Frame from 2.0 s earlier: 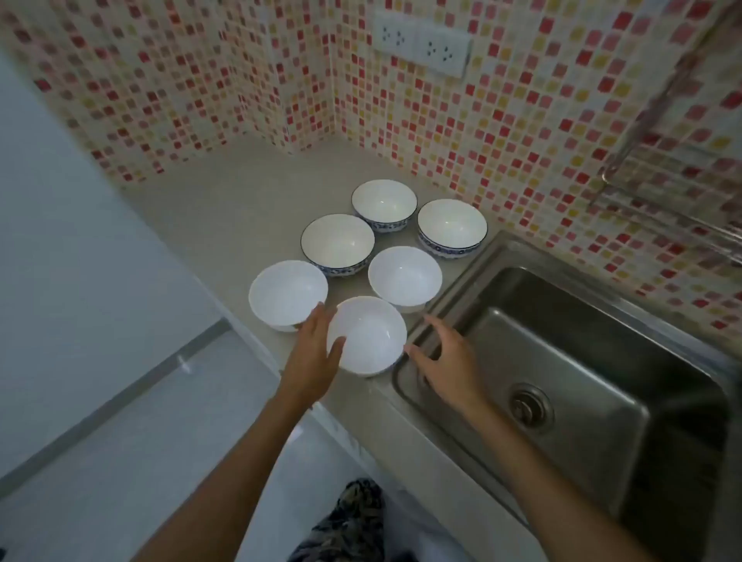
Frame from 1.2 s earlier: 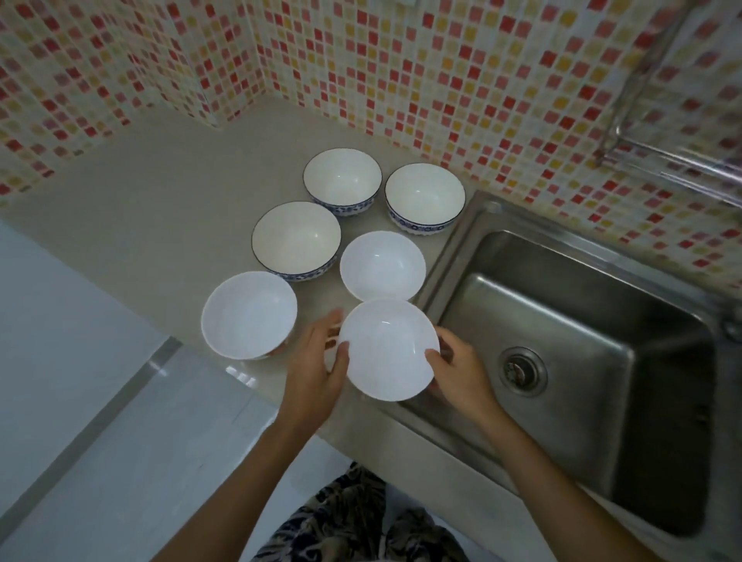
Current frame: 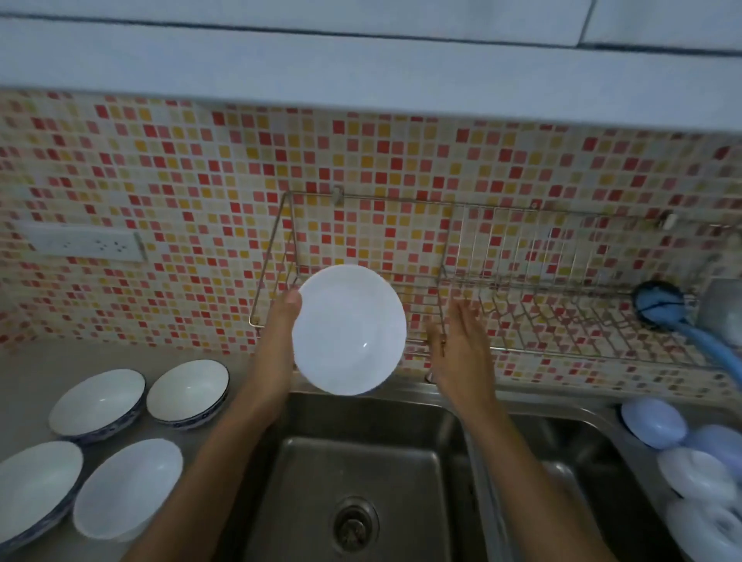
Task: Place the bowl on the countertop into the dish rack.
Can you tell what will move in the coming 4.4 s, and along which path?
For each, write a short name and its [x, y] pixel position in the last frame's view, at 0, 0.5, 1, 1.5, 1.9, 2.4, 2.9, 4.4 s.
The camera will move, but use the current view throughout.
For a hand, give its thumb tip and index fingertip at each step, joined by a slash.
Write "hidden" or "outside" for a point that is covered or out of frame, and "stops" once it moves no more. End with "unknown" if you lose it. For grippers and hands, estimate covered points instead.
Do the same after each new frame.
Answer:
white bowl with bear print: [348, 329] [397, 296] [388, 301] [389, 306] [413, 298] stops
white bowl with bear print: [128, 489] [128, 489] [128, 489] [128, 489] [128, 489] [128, 489] [128, 489] [244, 369]
left hand: [298, 289]/[313, 292] [409, 326]/[400, 271] [402, 331]/[407, 284] [386, 321]/[385, 290] [403, 305]/[413, 275] [399, 315]/[390, 293] [164, 470]/[133, 443] [167, 341]/[223, 345]
right hand: [426, 324]/[449, 299] [435, 332]/[454, 318] [435, 331]/[452, 317] [433, 329]/[448, 312] [433, 331]/[447, 315] [431, 329]/[447, 311] [223, 483]/[257, 430] [301, 361]/[304, 359]

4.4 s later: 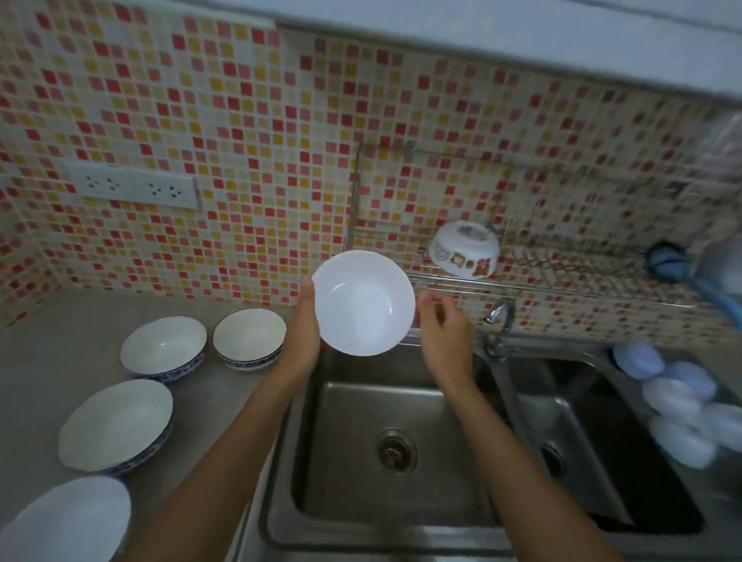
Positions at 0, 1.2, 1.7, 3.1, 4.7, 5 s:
white bowl with bear print: [363, 302] [401, 245] [401, 250] [387, 241] stops
white bowl with bear print: [67, 524] [67, 524] [67, 524] [67, 524] [316, 337] [392, 279]
left hand: [312, 273]/[326, 285] [432, 270]/[428, 230] [423, 254]/[415, 241] [257, 379]/[223, 348] [261, 319]/[277, 319] [348, 248]/[346, 263]
right hand: [424, 293]/[418, 294] [472, 288]/[481, 268] [472, 288]/[482, 268] [296, 422]/[303, 380] [368, 321]/[349, 335] [490, 266]/[490, 260]

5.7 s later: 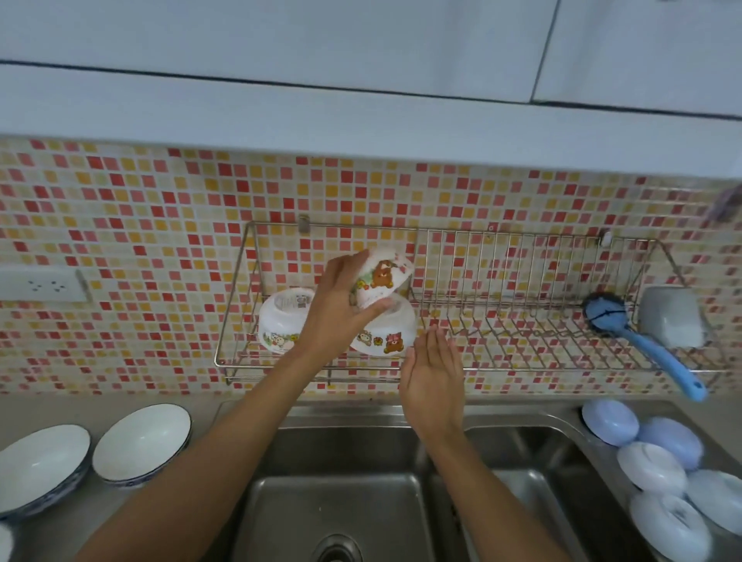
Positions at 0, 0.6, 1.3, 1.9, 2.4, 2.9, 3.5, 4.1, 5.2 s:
white bowl with bear print: [381, 277] [383, 313] [370, 321] [376, 316] stops
blue floral ceramic bowl: [5, 542] [5, 542] [5, 542] [5, 542] [5, 542] outside [207, 484] [285, 342] [293, 298]
left hand: [392, 297]/[368, 250] [387, 349]/[396, 296] [357, 329]/[346, 299] [146, 506]/[130, 462] outside outside [113, 475]/[148, 465] [203, 310]/[230, 303] [317, 329]/[316, 292]
right hand: [411, 351]/[425, 340] [413, 352]/[425, 340] [403, 355]/[414, 338] [183, 544]/[218, 481] outside/[26, 534] outside [216, 497]/[235, 474] [350, 366]/[380, 342] [359, 369]/[385, 346]

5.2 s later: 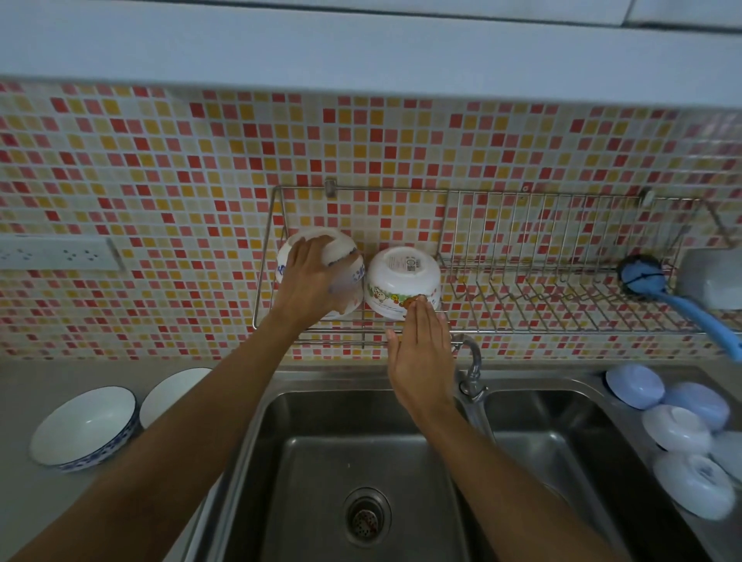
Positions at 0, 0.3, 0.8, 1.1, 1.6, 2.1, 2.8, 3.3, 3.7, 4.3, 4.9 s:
blue floral ceramic bowl: [321, 263] [323, 271] [323, 280] [327, 281] [329, 290] [319, 288] stops
blue banded ceramic bowl: [173, 396] [173, 396] [173, 396] [173, 396] [173, 396] [173, 396] [173, 396] [173, 396] [191, 404] [212, 422] [309, 347]
left hand: [349, 293]/[346, 257] [346, 309]/[351, 259] [343, 322]/[352, 261] [349, 317]/[340, 253] [351, 307]/[333, 261] [322, 312]/[314, 280] [261, 392]/[239, 349] [155, 406]/[142, 383] [162, 404]/[158, 376] [183, 398]/[195, 401] [241, 301]/[278, 301]
right hand: [394, 331]/[417, 310] [394, 331]/[418, 310] [393, 338]/[408, 321] [388, 339]/[407, 324] [386, 339]/[406, 326] [379, 337]/[409, 313] [307, 378]/[328, 341] [185, 419]/[227, 397] [196, 427]/[214, 421] [240, 454]/[240, 440] [413, 328]/[416, 325]

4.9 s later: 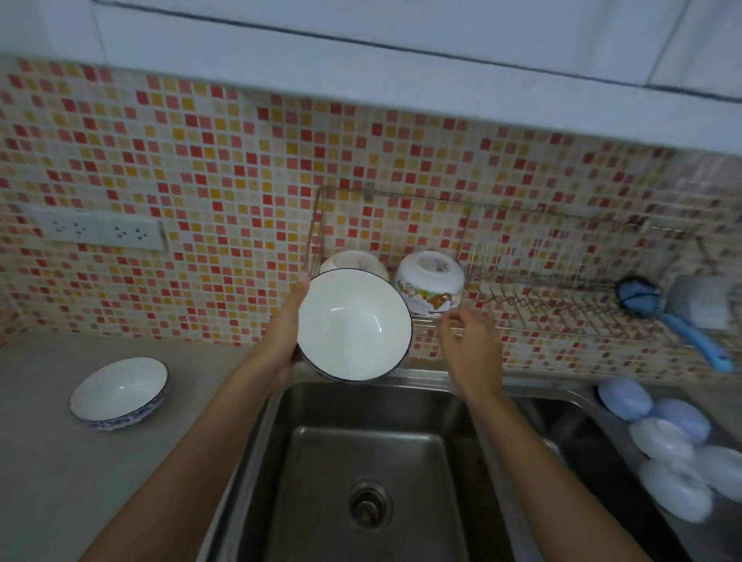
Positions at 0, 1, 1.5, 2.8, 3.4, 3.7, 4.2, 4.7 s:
blue banded ceramic bowl: [354, 324] [455, 239] [436, 272] [431, 287] stops
left hand: [304, 278]/[329, 282] [469, 257]/[465, 221] [451, 295]/[462, 270] [369, 290]/[361, 269] [340, 344]/[338, 308] [210, 372]/[199, 341] [87, 397]/[51, 391] [90, 419]/[92, 405]
right hand: [443, 317]/[443, 316] [458, 315]/[476, 300] [458, 314]/[476, 300] [436, 311]/[442, 281] [383, 346]/[410, 317] [271, 390]/[293, 356] [144, 392]/[182, 370] [143, 403]/[161, 410]

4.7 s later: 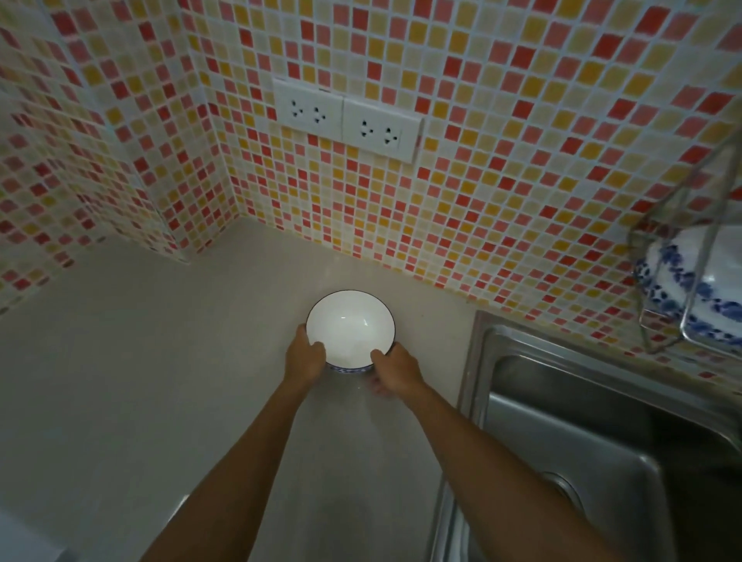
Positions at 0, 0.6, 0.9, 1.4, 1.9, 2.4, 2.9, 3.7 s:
blue floral ceramic bowl: [350, 331] [444, 380] [565, 384] outside outside outside outside outside
left hand: [318, 348]/[314, 329] [432, 385]/[401, 364] [549, 363]/[534, 335] outside outside outside outside outside
right hand: [371, 351]/[377, 353] [489, 429]/[479, 409] [699, 437]/[653, 451] outside outside outside outside outside

